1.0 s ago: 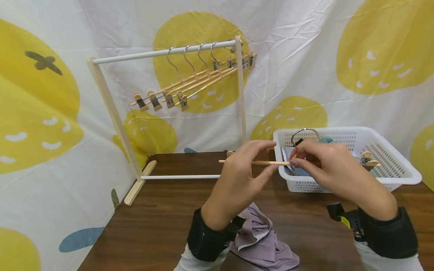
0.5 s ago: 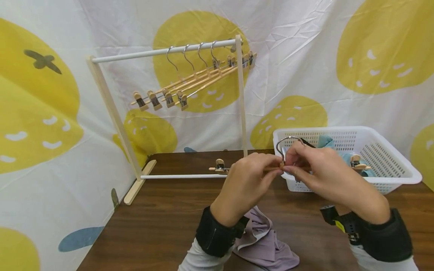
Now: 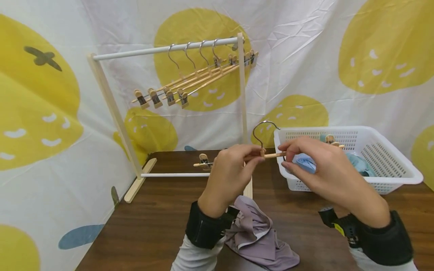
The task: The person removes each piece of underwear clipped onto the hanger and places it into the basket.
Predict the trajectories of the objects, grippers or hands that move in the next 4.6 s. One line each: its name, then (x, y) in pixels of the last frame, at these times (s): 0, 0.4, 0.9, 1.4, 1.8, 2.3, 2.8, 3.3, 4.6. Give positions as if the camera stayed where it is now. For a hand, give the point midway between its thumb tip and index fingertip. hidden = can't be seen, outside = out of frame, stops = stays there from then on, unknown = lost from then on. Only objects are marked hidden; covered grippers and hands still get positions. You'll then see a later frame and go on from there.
wooden clip hanger: (263, 156) (243, 147) (239, 146) (241, 147) (246, 148) (248, 149) (247, 148) (242, 146) (241, 147)
mauve underwear: (258, 236) (258, 236) (258, 236) (253, 241) (247, 244) (246, 248) (258, 233) (291, 178) (336, 154)
left hand: (257, 154) (240, 146) (236, 145) (238, 145) (243, 147) (244, 148) (243, 147) (239, 145) (238, 145)
right hand: (277, 163) (255, 170) (232, 196) (230, 227) (234, 231) (239, 233) (248, 218) (279, 165) (346, 131)

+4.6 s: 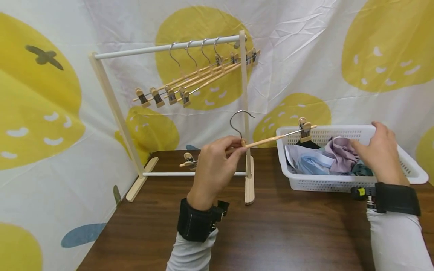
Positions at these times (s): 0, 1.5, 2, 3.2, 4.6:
wooden clip hanger: (243, 147) (213, 132) (194, 110) (107, 89) hidden
left hand: (241, 145) (212, 132) (193, 110) (115, 85) unknown
right hand: (350, 130) (305, 138) (307, 140) (314, 139) unknown

